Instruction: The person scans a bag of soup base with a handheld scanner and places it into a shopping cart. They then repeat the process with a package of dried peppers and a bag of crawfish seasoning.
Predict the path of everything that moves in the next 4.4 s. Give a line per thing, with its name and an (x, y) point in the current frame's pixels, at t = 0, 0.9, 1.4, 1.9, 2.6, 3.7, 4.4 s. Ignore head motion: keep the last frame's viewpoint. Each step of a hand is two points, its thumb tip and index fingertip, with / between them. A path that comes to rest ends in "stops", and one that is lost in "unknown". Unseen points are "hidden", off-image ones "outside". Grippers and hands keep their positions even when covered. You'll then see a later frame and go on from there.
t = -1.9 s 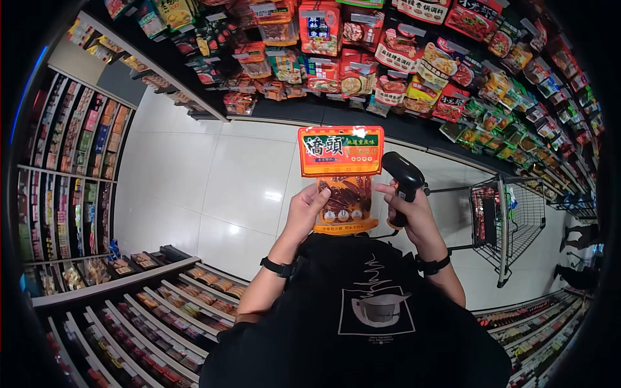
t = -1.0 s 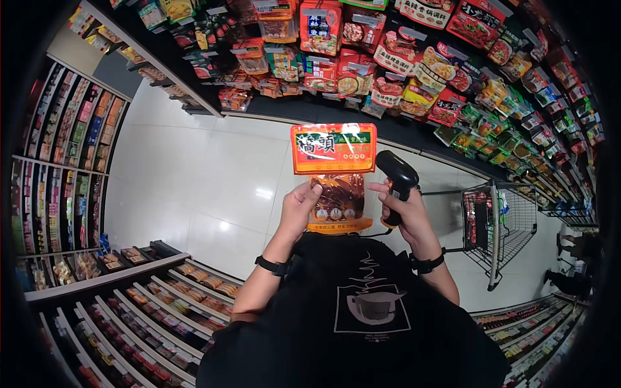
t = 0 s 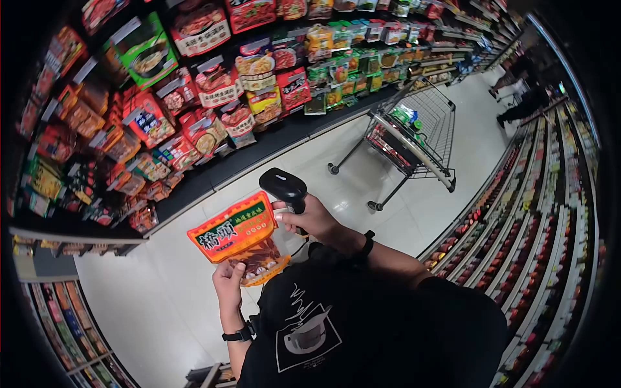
orange hot pot soup base pouch: (243, 240) (357, 226) (332, 188) (257, 212) (199, 267) (117, 293) (86, 268)
black handheld barcode scanner: (284, 189) (379, 205) (412, 152) (396, 136) (348, 161) (157, 210) (105, 221)
wire shopping cart: (412, 133) (412, 133) (412, 133) (413, 129) (387, 144) (186, 223) (186, 223)
left hand: (241, 262)/(239, 261) (350, 228)/(346, 224) (324, 189)/(318, 192) (247, 217)/(250, 224) (190, 276)/(195, 275) (113, 300)/(117, 301) (84, 273)/(86, 273)
right hand: (278, 217)/(278, 207) (373, 223)/(377, 211) (410, 162)/(421, 148) (393, 147)/(401, 135) (346, 175)/(360, 156) (160, 221)/(160, 214) (104, 234)/(107, 231)

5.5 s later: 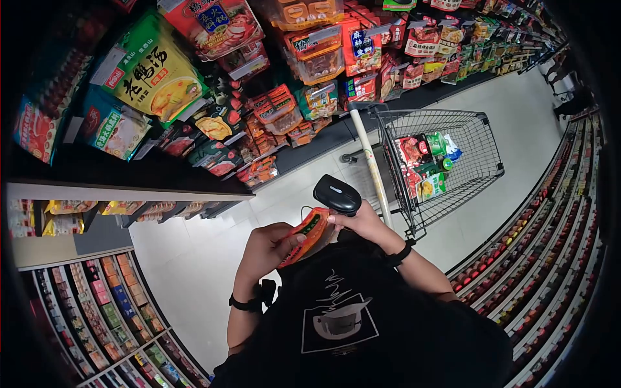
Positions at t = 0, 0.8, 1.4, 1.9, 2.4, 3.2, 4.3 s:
orange hot pot soup base pouch: (309, 237) (231, 216) (165, 259) (169, 268) (168, 271) (223, 226) (277, 216)
black handheld barcode scanner: (337, 196) (275, 192) (227, 245) (220, 269) (216, 267) (251, 202) (303, 198)
left hand: (303, 237)/(296, 237) (245, 253)/(242, 235) (180, 254)/(181, 248) (173, 261)/(186, 258) (173, 262)/(185, 261) (204, 235)/(209, 225) (263, 217)/(264, 211)
right hand: (329, 218)/(328, 212) (260, 206)/(265, 202) (231, 255)/(233, 251) (228, 280)/(238, 280) (222, 277)/(239, 283) (242, 228)/(243, 212) (289, 219)/(296, 207)

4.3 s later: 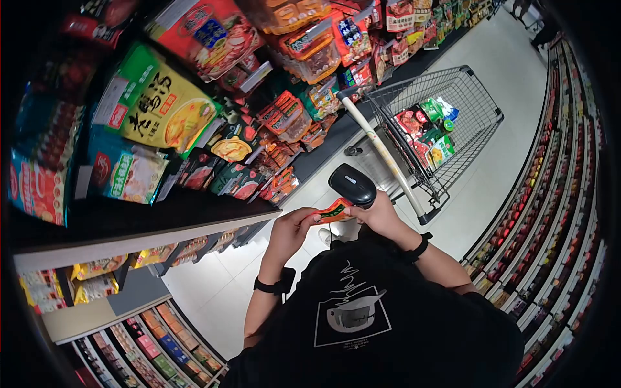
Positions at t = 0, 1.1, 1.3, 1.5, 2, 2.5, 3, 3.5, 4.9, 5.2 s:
orange hot pot soup base pouch: (331, 212) (297, 154) (294, 143) (291, 132) (290, 126) (293, 121) stops
black handheld barcode scanner: (352, 186) (395, 138) (382, 131) (362, 130) (383, 129) (400, 124) (394, 115) (399, 118) (394, 121) (392, 119)
left hand: (318, 218)/(316, 212) (289, 149)/(289, 151) (289, 142)/(287, 142) (287, 133)/(285, 132) (281, 128)/(283, 127) (285, 124)/(284, 123) (285, 121)/(284, 119) stops
right hand: (345, 211)/(347, 197) (377, 157)/(373, 140) (360, 150)/(359, 136) (340, 148)/(343, 137) (360, 144)/(363, 130) (378, 136)/(382, 124) (373, 128)/(377, 119) (376, 131)/(381, 120) (374, 134)/(379, 126) (372, 132)/(377, 120)

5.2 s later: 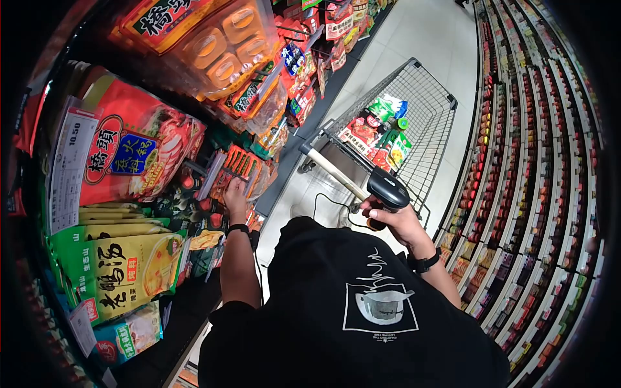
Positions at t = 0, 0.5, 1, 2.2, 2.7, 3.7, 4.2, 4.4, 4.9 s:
black handheld barcode scanner: (387, 191) (386, 190) (386, 189) (377, 196) (384, 195) (421, 196) (427, 206) (420, 210) (405, 263)
left hand: (243, 181)/(241, 177) (240, 183)/(240, 178) (240, 183)/(239, 179) (235, 178)/(235, 176) (236, 178)/(236, 175) (247, 205)/(236, 193) (279, 238)/(275, 227) (314, 253)/(306, 240) (341, 278)/(338, 270)
right hand: (370, 214)/(369, 193) (369, 212)/(367, 192) (369, 212)/(367, 193) (362, 221)/(360, 202) (367, 220)/(366, 202) (408, 214)/(403, 202) (423, 228)/(417, 214) (420, 233)/(411, 219) (403, 288)/(394, 280)

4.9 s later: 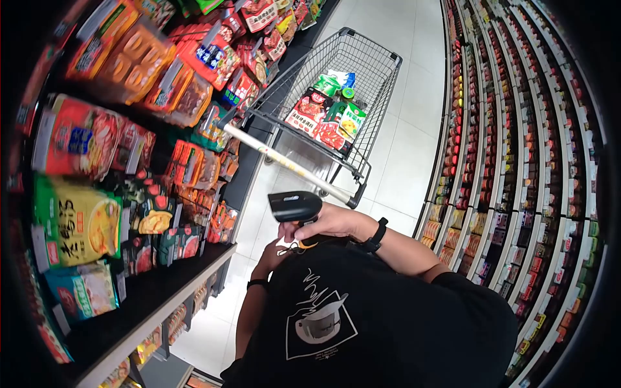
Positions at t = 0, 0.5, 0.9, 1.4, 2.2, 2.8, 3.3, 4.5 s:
black handheld barcode scanner: (295, 208) (309, 258) (343, 256) (453, 248) (502, 230) (504, 160) (463, 85) (381, 35)
left hand: (291, 254)/(289, 246) (278, 286)/(278, 285) (279, 282)/(279, 286) (301, 276)/(293, 282) (368, 233)/(363, 239) (370, 198)/(370, 199) (370, 196)/(367, 192) (411, 138)/(409, 139)
right hand: (298, 238)/(287, 228) (300, 282)/(295, 268) (330, 273)/(328, 260) (446, 250)/(444, 241) (499, 230)/(497, 224) (500, 162)/(496, 158) (463, 92)/(456, 91) (382, 35)/(380, 41)

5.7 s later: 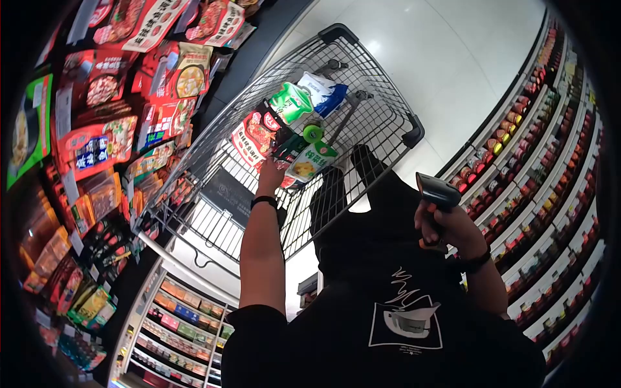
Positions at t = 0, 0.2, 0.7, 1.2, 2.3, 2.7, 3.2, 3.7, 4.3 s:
black handheld barcode scanner: (437, 194) (438, 197) (434, 215) (396, 268) (281, 319) (289, 352) (295, 353) (242, 326) (230, 323)
dark green crawfish seasoning bag: (285, 155) (284, 156) (287, 153) (268, 175) (229, 318) (248, 317) (261, 319) (183, 319) (174, 303)
left hand: (282, 168)/(272, 156) (283, 168)/(274, 155) (283, 163)/(279, 159) (262, 200)/(255, 196) (233, 332)/(220, 315) (241, 339)/(251, 300) (281, 323)/(277, 308) (194, 334)/(184, 322) (187, 318)/(178, 306)
right hand: (438, 214)/(424, 207) (439, 215)/(425, 209) (430, 232)/(419, 225) (390, 282)/(377, 274) (288, 329)/(292, 320) (306, 352)/(296, 348) (306, 349)/(297, 347) (257, 337)/(242, 320) (245, 335)/(234, 315)

